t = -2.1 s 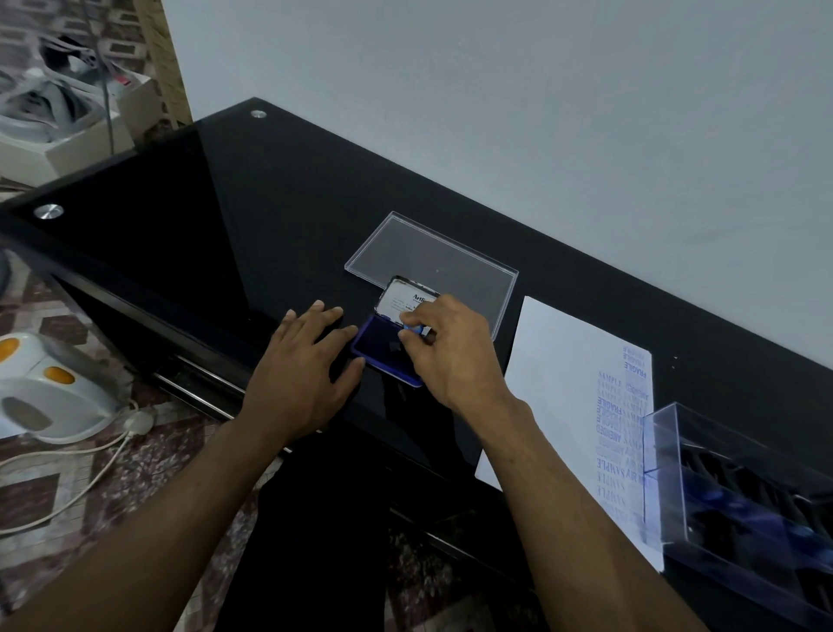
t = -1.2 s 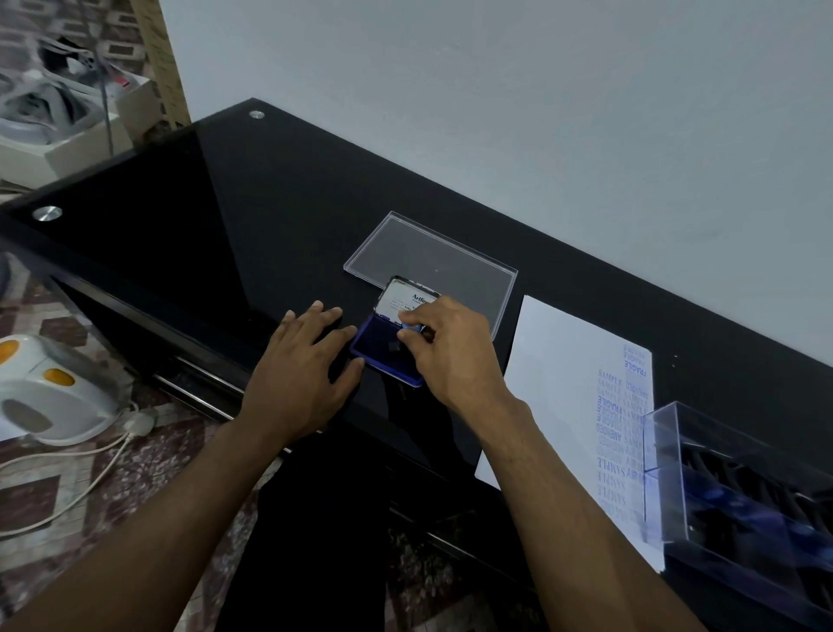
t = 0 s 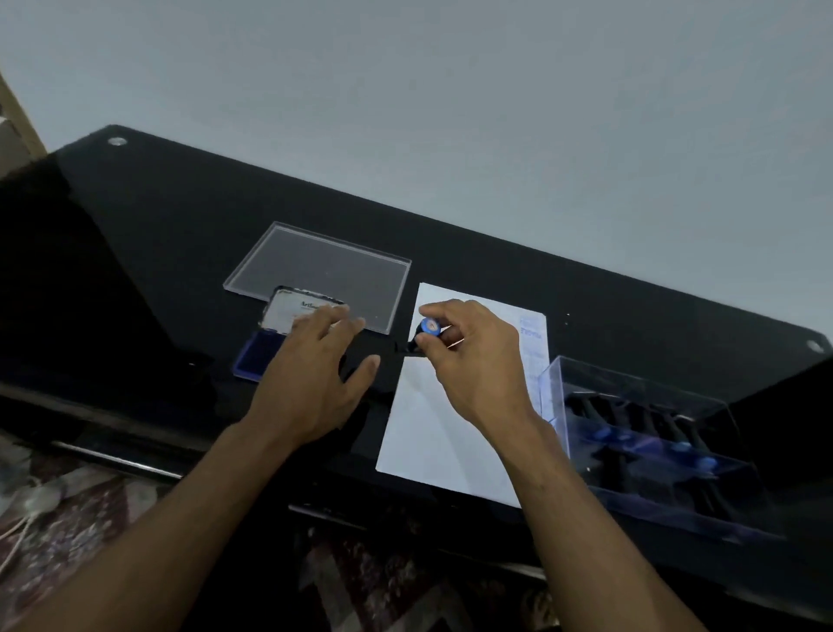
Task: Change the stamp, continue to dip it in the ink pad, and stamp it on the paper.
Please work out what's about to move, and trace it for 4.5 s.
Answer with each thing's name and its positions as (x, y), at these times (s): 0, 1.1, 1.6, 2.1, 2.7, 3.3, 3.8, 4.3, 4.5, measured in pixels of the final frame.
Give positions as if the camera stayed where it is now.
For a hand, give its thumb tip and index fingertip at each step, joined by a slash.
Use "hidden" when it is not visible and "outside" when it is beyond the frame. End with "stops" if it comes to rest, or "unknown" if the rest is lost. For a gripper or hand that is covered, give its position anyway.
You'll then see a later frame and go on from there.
black stamp with blue cap: (420, 337) (525, 323) (519, 326) (517, 327) (517, 328) (516, 328) (516, 329) (517, 327) (530, 318)
left hand: (373, 356)/(359, 318) (481, 336)/(470, 317) stops
right hand: (423, 332)/(423, 309) (527, 312)/(530, 298) (519, 316)/(522, 302) (516, 317)/(520, 304) (519, 316)/(517, 308) (518, 315)/(519, 306) (519, 313)/(519, 304) (519, 312)/(520, 302) (544, 304)/(540, 299)

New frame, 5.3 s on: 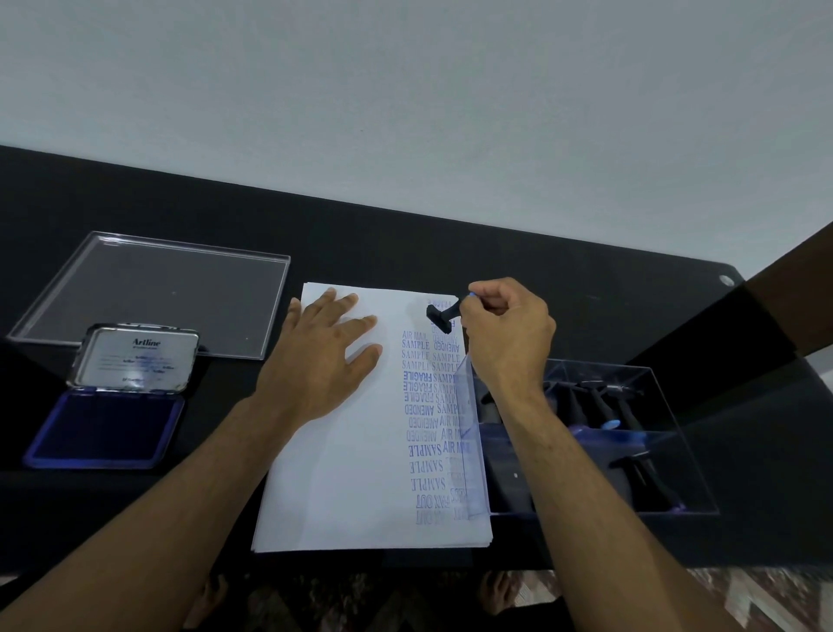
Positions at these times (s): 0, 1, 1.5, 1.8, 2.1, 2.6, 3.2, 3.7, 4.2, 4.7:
black stamp with blue cap: (450, 313) (244, 353) (77, 407) (63, 415) (73, 420) (73, 418) (79, 416) (77, 418) (91, 405) (299, 356)
left hand: (377, 343)/(371, 314) (183, 401)/(165, 353) (43, 480)/(20, 407) (31, 482)/(23, 415) (33, 477)/(28, 414) (37, 477)/(29, 417) (40, 475)/(29, 417) (37, 475)/(30, 412) (46, 463)/(27, 396) (249, 395)/(224, 335)
right hand: (476, 298)/(471, 287) (250, 339)/(251, 314) (70, 403)/(63, 372) (47, 409)/(47, 377) (60, 411)/(54, 384) (60, 414)/(58, 384) (64, 413)/(64, 382) (62, 414)/(61, 386) (80, 399)/(84, 360) (297, 349)/(296, 324)

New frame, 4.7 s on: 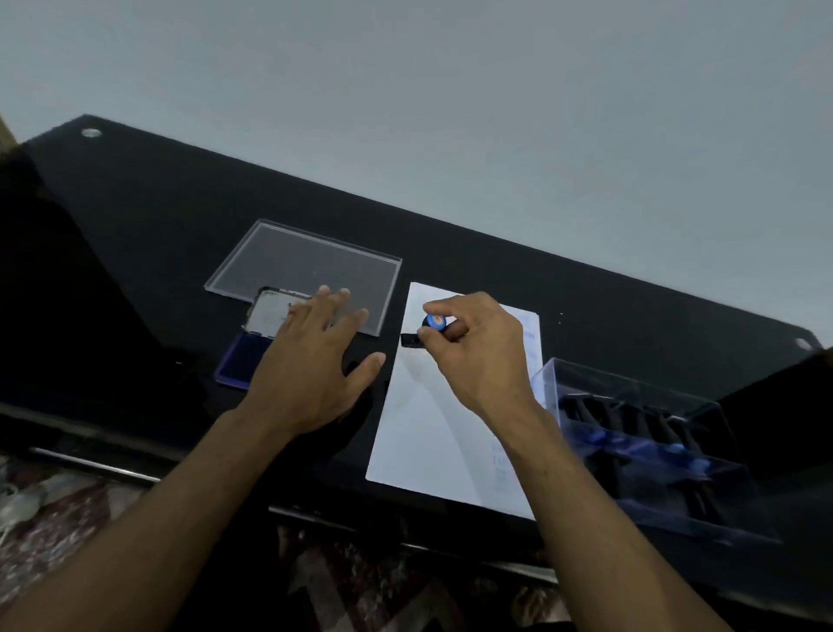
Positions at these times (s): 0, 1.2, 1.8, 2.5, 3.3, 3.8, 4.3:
black stamp with blue cap: (426, 331) (516, 317) (512, 319) stops
left hand: (378, 356)/(362, 309) (474, 336)/(462, 316) stops
right hand: (426, 325)/(427, 306) (517, 305)/(520, 291) (511, 308)/(515, 296) stops

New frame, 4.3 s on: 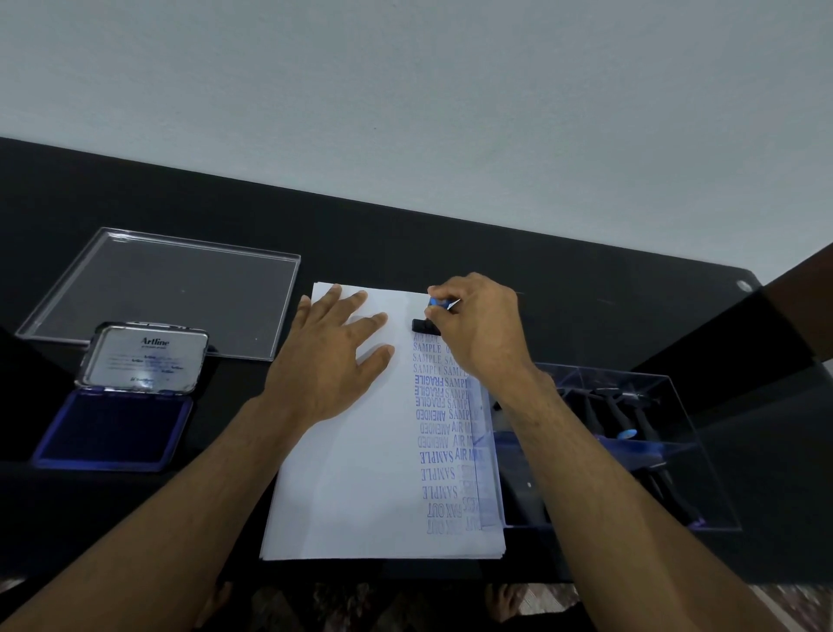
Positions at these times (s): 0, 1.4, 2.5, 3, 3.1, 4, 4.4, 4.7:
black stamp with blue cap: (433, 317) (432, 319) (80, 412) (78, 421) (78, 422) (84, 420) stops
left hand: (388, 343)/(380, 311) (366, 349)/(355, 303) (16, 484)/(9, 413) (30, 482)/(37, 416) (33, 478)/(40, 419) stops
right hand: (433, 301)/(435, 287) (453, 309)/(447, 288) (78, 403)/(74, 374) (66, 415)/(67, 381) (66, 418)/(64, 384) (75, 414)/(68, 383) (80, 416)/(71, 387) (73, 411)/(72, 379)

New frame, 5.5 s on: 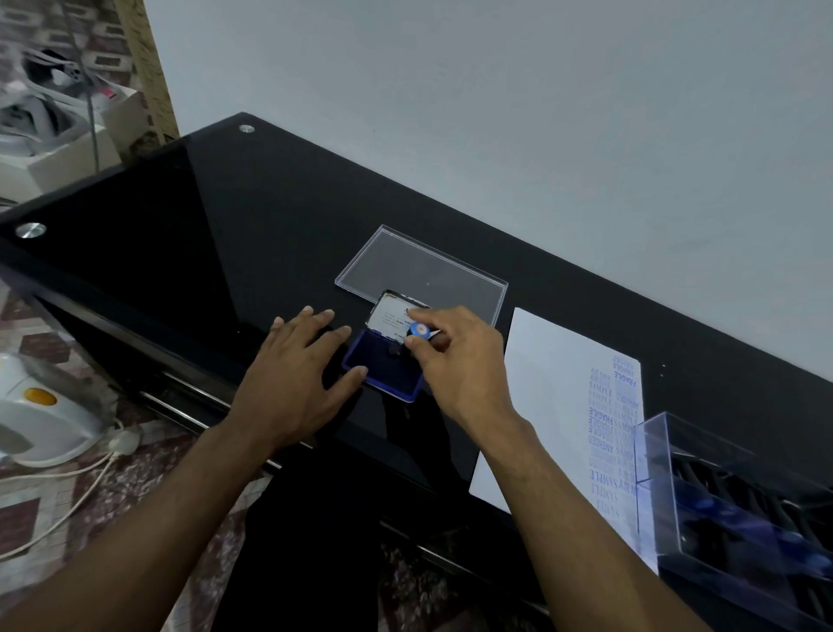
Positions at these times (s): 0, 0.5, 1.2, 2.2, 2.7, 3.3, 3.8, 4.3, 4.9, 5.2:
black stamp with blue cap: (410, 337) (556, 362) (658, 375) (620, 353) stops
left hand: (361, 369)/(345, 329) (503, 374)/(492, 334) (593, 387)/(573, 353) (578, 362)/(563, 342) stops
right hand: (412, 334)/(414, 309) (561, 357)/(562, 339) (664, 366)/(668, 351) (622, 342)/(625, 329) (619, 344)/(621, 331) (618, 345)/(618, 336) stops

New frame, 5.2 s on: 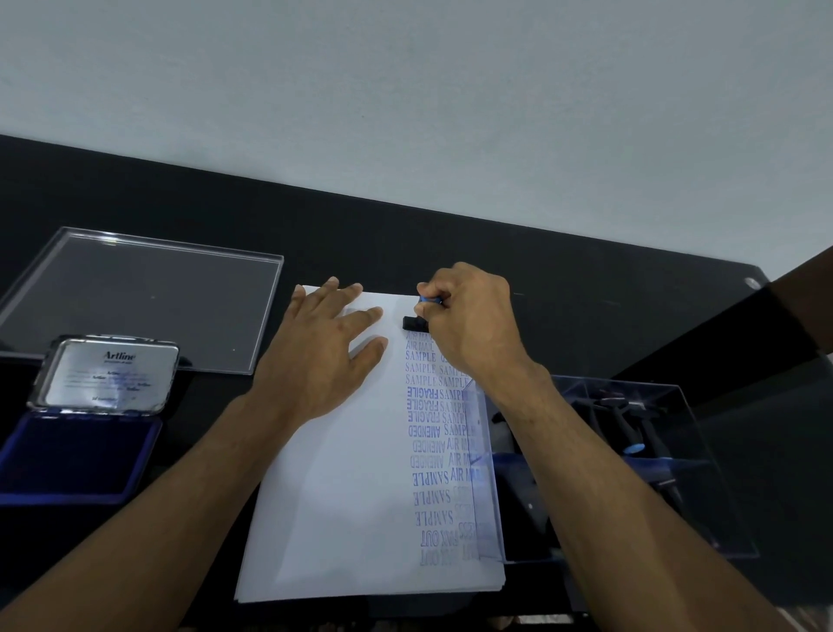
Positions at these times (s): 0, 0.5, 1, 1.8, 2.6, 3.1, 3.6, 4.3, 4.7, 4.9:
black stamp with blue cap: (423, 315) (458, 305) (459, 320) (587, 481) (529, 503) (542, 521) (542, 521) (542, 521) (542, 521) hidden
black stamp with purple cap: (677, 500) (677, 500) (677, 500) (677, 500) (677, 500) hidden hidden (623, 457) (573, 441) (480, 429)
left hand: (380, 336)/(373, 308) (380, 335)/(374, 307) (381, 337)/(375, 310) (519, 483)/(523, 433) (517, 509)/(513, 458) (512, 506)/(515, 458) (509, 507)/(513, 456) (506, 503)/(506, 453) (504, 515)/(494, 441) (419, 513)/(401, 433)
right hand: (423, 300)/(423, 293) (474, 292)/(473, 278) (479, 310)/(479, 297) (603, 493)/(613, 484) (562, 510)/(554, 532) (686, 531)/(682, 535) (658, 534)/(662, 558) (680, 515)/(672, 492) (634, 502)/(624, 486) (520, 482)/(512, 451)

